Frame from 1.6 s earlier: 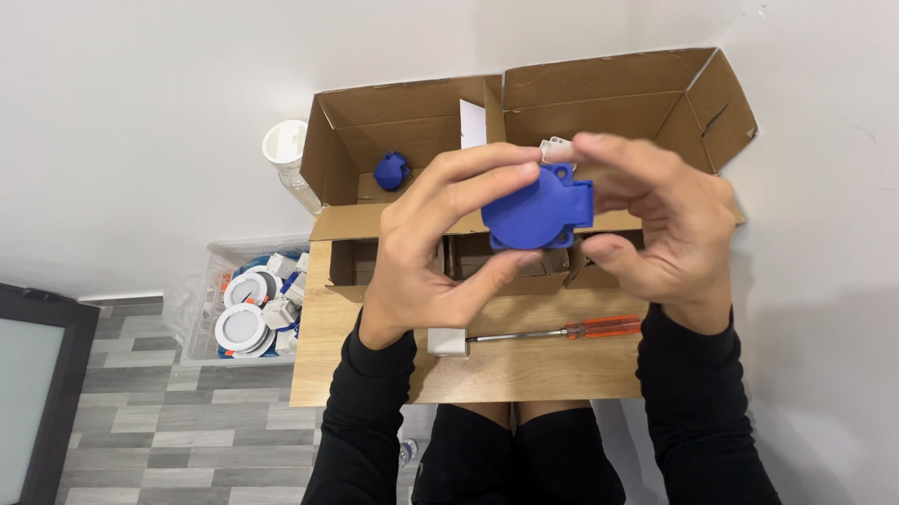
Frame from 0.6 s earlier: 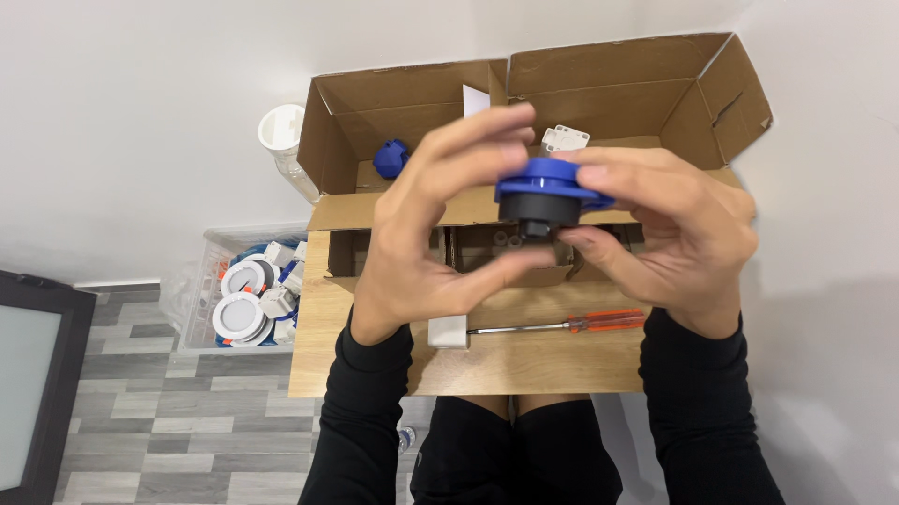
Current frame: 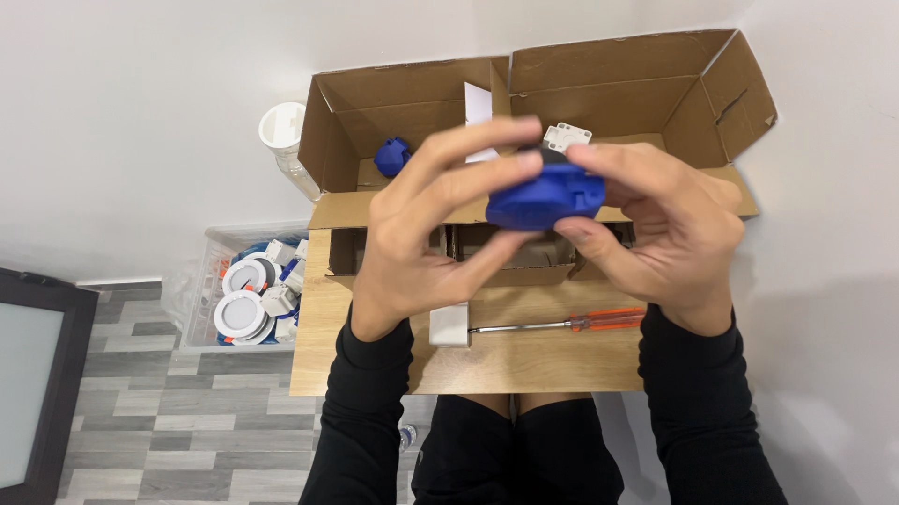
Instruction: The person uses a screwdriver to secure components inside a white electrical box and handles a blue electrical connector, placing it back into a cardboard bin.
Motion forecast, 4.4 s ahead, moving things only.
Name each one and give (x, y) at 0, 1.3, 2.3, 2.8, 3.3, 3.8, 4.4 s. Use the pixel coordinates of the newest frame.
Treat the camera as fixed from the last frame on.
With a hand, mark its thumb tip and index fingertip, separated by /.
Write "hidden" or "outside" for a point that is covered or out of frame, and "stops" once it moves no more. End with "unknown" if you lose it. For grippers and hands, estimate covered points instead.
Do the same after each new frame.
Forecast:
white electrical box: (449, 325) (437, 331) (526, 212) (524, 195) (539, 184) (538, 204) (538, 196)
left hand: (532, 211)/(531, 156) (371, 110)/(356, 92) (535, 247)/(518, 171) (519, 238)/(488, 112) (521, 229)/(525, 186) (528, 229)/(528, 200) (567, 276)/(502, 135)
right hand: (558, 220)/(585, 148) (441, 360)/(410, 317) (555, 249)/(557, 132) (533, 237)/(567, 180) (550, 239)/(585, 112) (583, 304)/(598, 101) (568, 255)/(588, 127)

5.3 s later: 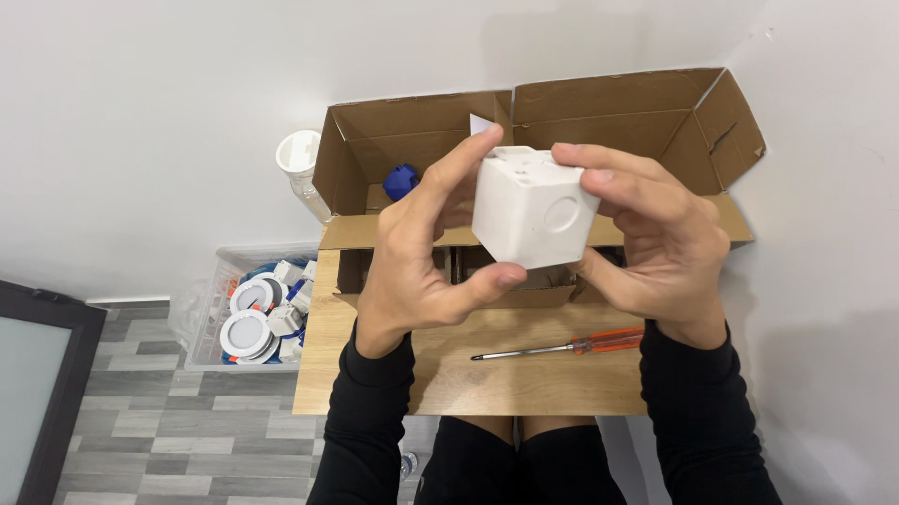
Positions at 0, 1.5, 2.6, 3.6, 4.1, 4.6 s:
white electrical box: (532, 208) (481, 381) (508, 373) (515, 377) stops
orange screwdriver handle: (611, 341) (622, 339) (551, 481) (470, 379) stops
metal screwdriver shaft: (523, 352) (534, 356) (673, 496) (596, 435) (563, 432) (559, 432)
left hand: (527, 269)/(489, 137) (499, 399)/(450, 382) (575, 492)/(560, 446) (525, 396)/(479, 367) (519, 389)/(479, 371) (518, 387)/(480, 372)
right hand: (554, 242)/(594, 181) (561, 359)/(539, 348) (592, 490)/(580, 486) (539, 399)/(549, 395) (514, 391)/(519, 388) (508, 390)/(511, 387)

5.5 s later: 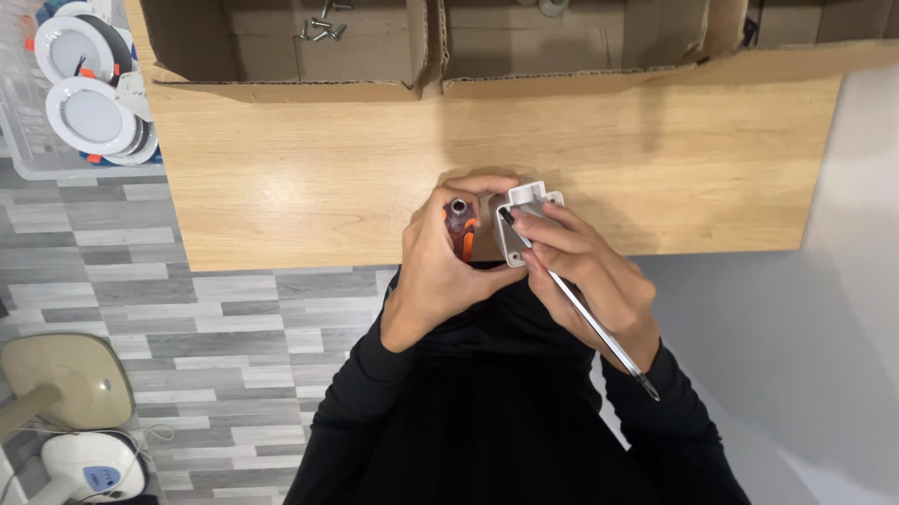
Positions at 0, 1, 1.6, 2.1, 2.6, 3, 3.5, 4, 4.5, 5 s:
metal screwdriver shaft: (579, 306) (581, 310) (584, 315) (585, 321) (570, 319) (573, 320) (578, 315) (579, 314) (579, 318) (637, 291)
left hand: (548, 251)/(486, 219) (546, 256)/(482, 222) (551, 257)/(485, 219) (550, 236)/(488, 205) (547, 233)/(484, 215) (544, 233)/(484, 209) (546, 237)/(483, 216) (545, 239)/(485, 208) (546, 235)/(485, 216) (555, 231)/(486, 208)
right hand: (520, 251)/(529, 249) (521, 248)/(530, 253) (533, 256)/(540, 265) (531, 261)/(539, 267) (523, 259)/(530, 268) (527, 262)/(535, 268) (526, 256)/(535, 264) (522, 255)/(530, 264) (519, 259)/(530, 267) (576, 240)/(591, 241)

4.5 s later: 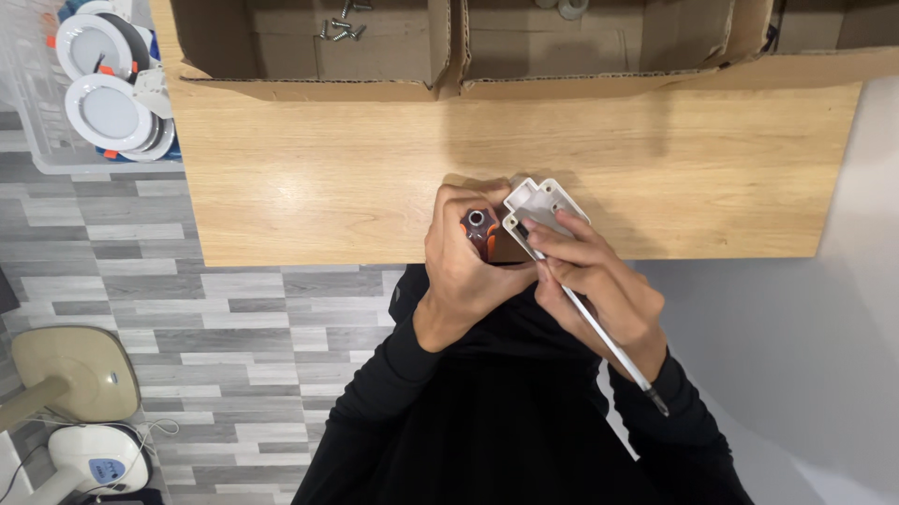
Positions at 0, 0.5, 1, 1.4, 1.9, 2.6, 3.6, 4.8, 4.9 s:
metal screwdriver shaft: (591, 320) (651, 295) (653, 283) (629, 289) (627, 294) (618, 297) (622, 299) (614, 299) (609, 297)
left hand: (559, 237)/(498, 217) (568, 233)/(500, 209) (573, 245)/(505, 206) (575, 250)/(499, 209) (574, 247)/(498, 213) (572, 246)/(501, 214) (578, 252)/(508, 220) (574, 258)/(507, 211) (576, 260)/(508, 213)
right hand: (532, 261)/(544, 269) (590, 242)/(604, 243) (587, 252)/(591, 225) (572, 251)/(580, 222) (571, 245)/(577, 225) (568, 238)/(576, 230) (565, 237)/(575, 225) (570, 235)/(563, 234) (567, 233)/(559, 232)

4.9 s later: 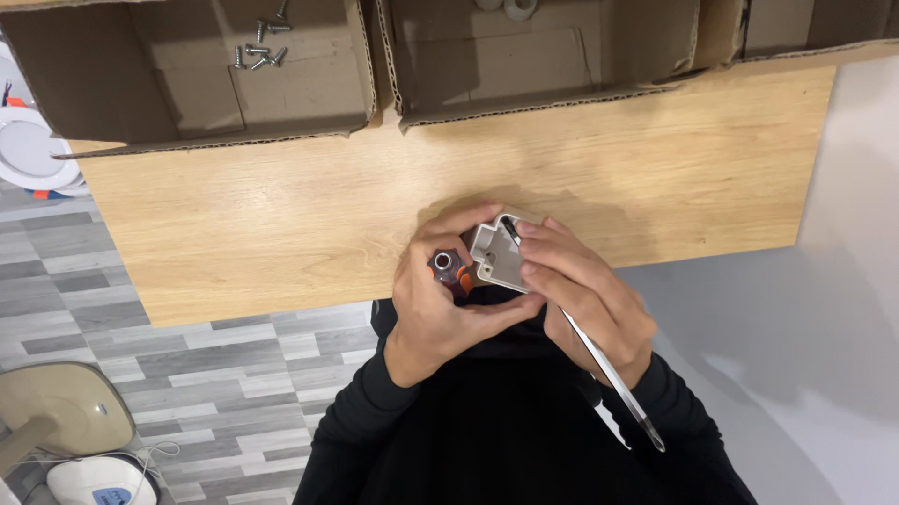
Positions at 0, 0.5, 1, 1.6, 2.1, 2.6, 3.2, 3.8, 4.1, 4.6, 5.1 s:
white electrical box: (503, 252) (503, 254) (506, 256) (510, 256) (522, 255) (528, 259) (534, 271) stops
orange screwdriver handle: (449, 271) (450, 272) (452, 273) (453, 271) (448, 270) (452, 275) (466, 278) stops
metal screwdriver shaft: (583, 337) (581, 340) (584, 340) (599, 343) (680, 333) (678, 346) (664, 347) (658, 329) (670, 321) (676, 321) (669, 333)
left hand: (546, 291)/(469, 250) (544, 289)/(470, 257) (548, 289)/(475, 252) (552, 286)/(478, 249) (566, 309)/(465, 251) (558, 311)/(469, 258) (571, 311)/(482, 266) stops
right hand: (533, 268)/(525, 268) (537, 270)/(525, 272) (531, 271)/(525, 274) (544, 276)/(540, 273) (620, 283)/(612, 278) (615, 312)/(614, 289) (583, 308)/(590, 282) (577, 286)/(583, 270) (587, 280)/(585, 266) (579, 277)/(580, 264) (570, 275)/(580, 269)

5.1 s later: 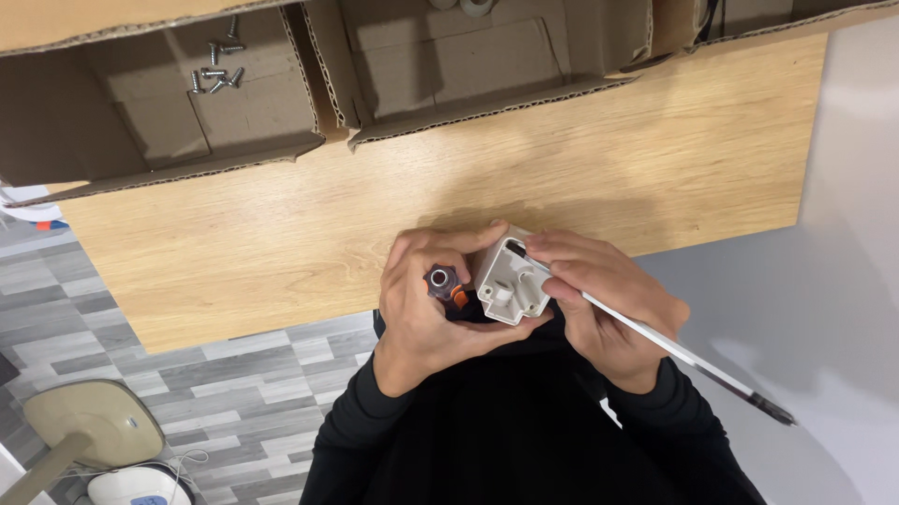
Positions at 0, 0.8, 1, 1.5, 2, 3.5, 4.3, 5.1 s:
metal screwdriver shaft: (650, 334) (650, 336) (645, 337) (647, 340) (635, 345) (652, 338) (638, 335) (645, 341)
left hand: (552, 310)/(460, 273) (548, 300)/(461, 275) (548, 300)/(462, 275) (544, 302)/(462, 273) (545, 299)/(465, 276) (550, 315)/(473, 274) (545, 309)/(490, 233) (550, 312)/(491, 232)
right hand: (547, 279)/(556, 272) (548, 279)/(558, 272) (542, 279)/(557, 275) (547, 283)/(562, 274) (538, 289)/(555, 278) (565, 291)/(567, 281) (550, 286)/(563, 280) (550, 287)/(564, 281)

